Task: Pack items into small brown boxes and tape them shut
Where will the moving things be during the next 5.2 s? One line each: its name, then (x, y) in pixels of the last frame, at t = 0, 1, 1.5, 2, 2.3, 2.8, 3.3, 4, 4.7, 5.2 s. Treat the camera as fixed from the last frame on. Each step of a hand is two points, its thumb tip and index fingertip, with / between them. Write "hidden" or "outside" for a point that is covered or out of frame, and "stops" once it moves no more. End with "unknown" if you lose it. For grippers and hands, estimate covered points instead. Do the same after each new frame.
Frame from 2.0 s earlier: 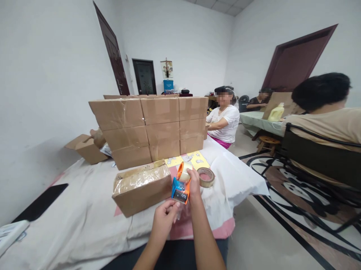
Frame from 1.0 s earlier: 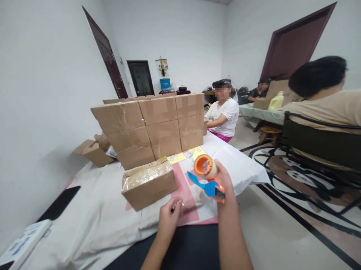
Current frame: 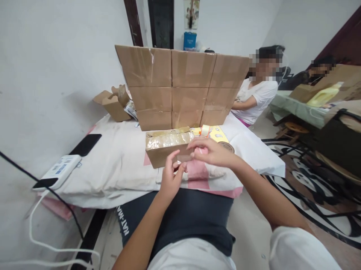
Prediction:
small brown box with shiny taped flaps: (168, 148) (171, 147) (171, 145) (171, 145) (168, 145) (167, 148) (164, 147) (164, 146) (160, 149) (160, 148)
left hand: (184, 164)/(179, 152) (167, 154)/(169, 143) (170, 152)/(171, 146) (171, 151)/(171, 145) (168, 151)/(168, 144) (167, 153)/(167, 145) (167, 154)/(167, 145) (179, 159)/(175, 149) (184, 160)/(178, 154) (180, 161)/(176, 155)
right hand: (193, 152)/(192, 149) (166, 136)/(168, 137) (204, 123)/(204, 122) (218, 128)/(218, 130) (220, 124)/(218, 126) (201, 145)/(201, 146) (193, 149)/(190, 148) (191, 153)/(190, 142) (183, 157)/(183, 147) (183, 157)/(183, 152)

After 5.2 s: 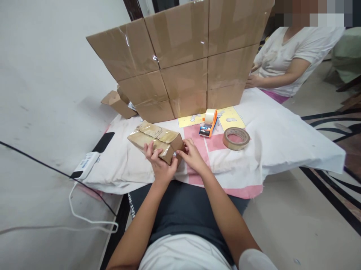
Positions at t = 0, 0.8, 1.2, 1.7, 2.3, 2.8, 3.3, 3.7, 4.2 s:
small brown box with shiny taped flaps: (156, 142) (244, 111) (282, 98) (262, 87) (260, 91) stops
small brown cardboard box: (120, 103) (120, 103) (120, 103) (120, 103) (120, 103) (116, 93) (102, 100) (126, 147) (180, 148)
white printed packet: (133, 104) (133, 104) (133, 104) (133, 104) (133, 104) (133, 97) (148, 104) (171, 114) (194, 99)
left hand: (173, 155)/(163, 150) (254, 143)/(272, 124) (281, 108)/(294, 89) (253, 96)/(257, 85) (121, 105)/(106, 107) (126, 103)/(110, 99) (113, 114)/(89, 99) (120, 161)/(96, 140) (159, 161)/(158, 137)
right hand: (177, 151)/(178, 145) (255, 137)/(271, 122) unknown

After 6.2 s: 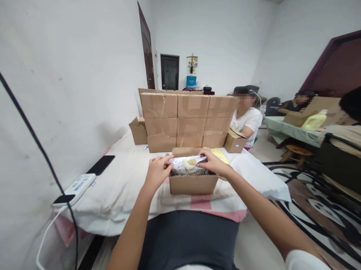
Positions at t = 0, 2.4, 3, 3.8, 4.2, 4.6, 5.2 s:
orange and blue tape dispenser: (205, 158) (205, 158) (204, 157) (210, 171) (210, 170) (208, 171) (208, 173)
small brown cardboard box: (193, 177) (182, 170) (176, 167) stops
left hand: (171, 164)/(175, 158) (178, 171)/(173, 161) (174, 169)/(169, 159) (214, 180)/(211, 189) (213, 182)/(209, 191) (214, 188)/(204, 198) (215, 190)/(208, 197)
right hand: (197, 165)/(197, 158) (220, 158)/(220, 157) (206, 151)/(207, 153) (222, 166)/(217, 172) (224, 163)/(219, 170) (222, 162)/(215, 164) (223, 165)/(219, 162)

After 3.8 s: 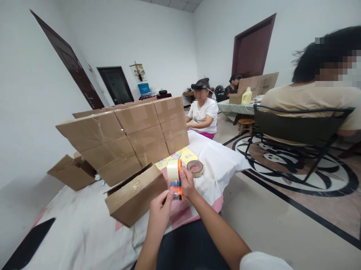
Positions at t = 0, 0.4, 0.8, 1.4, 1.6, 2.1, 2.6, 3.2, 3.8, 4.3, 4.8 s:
orange and blue tape dispenser: (175, 178) (176, 176) (176, 178) (177, 180) (178, 180) (180, 184) (181, 188) (178, 191) (176, 195) (176, 195) (172, 194)
left hand: (175, 190)/(177, 199) (175, 193)/(178, 202) (178, 199)/(175, 212) (179, 200)/(179, 208) (180, 201)/(179, 207) (182, 206)/(179, 218) (181, 208)/(180, 217) (179, 210)/(173, 224) (176, 212)/(171, 227) (176, 214)/(172, 223) (170, 210)/(161, 225)
right hand: (181, 170)/(180, 178) (182, 165)/(181, 173) (183, 164)/(178, 168) (185, 166)/(182, 164) (186, 167)/(184, 164) (182, 167)/(182, 174) (185, 168)/(184, 176) (183, 170)/(181, 177) (181, 175)/(178, 181) (180, 174)/(178, 181) (175, 182)/(173, 186)

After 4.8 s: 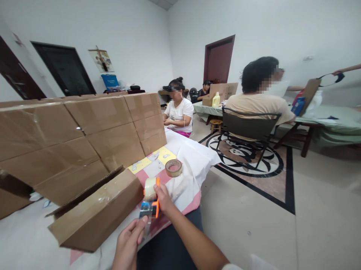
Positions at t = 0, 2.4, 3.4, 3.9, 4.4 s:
orange and blue tape dispenser: (151, 198) (153, 196) (155, 195) (158, 157) (139, 163)
left hand: (148, 217)/(138, 237) (151, 208)/(151, 218) (155, 207)/(156, 214) (133, 232)/(136, 234) (116, 226)/(110, 214)
right hand: (154, 185)/(151, 189) (155, 180)/(154, 185) (158, 179)/(157, 184) (161, 147)/(158, 151) (145, 160)/(145, 158)

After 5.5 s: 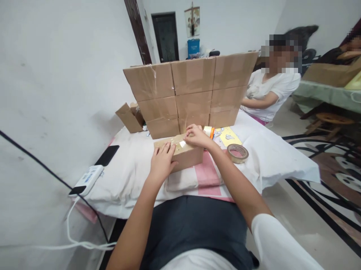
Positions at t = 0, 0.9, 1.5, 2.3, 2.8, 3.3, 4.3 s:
small brown cardboard box: (179, 153) (179, 153) (179, 152) (179, 158) (271, 115) hidden hidden
left hand: (174, 160)/(175, 145) (175, 160)/(175, 145) (187, 157)/(189, 144) (180, 166)/(185, 156) (151, 148)/(152, 146) (130, 139)/(130, 137) (133, 127)/(111, 125)

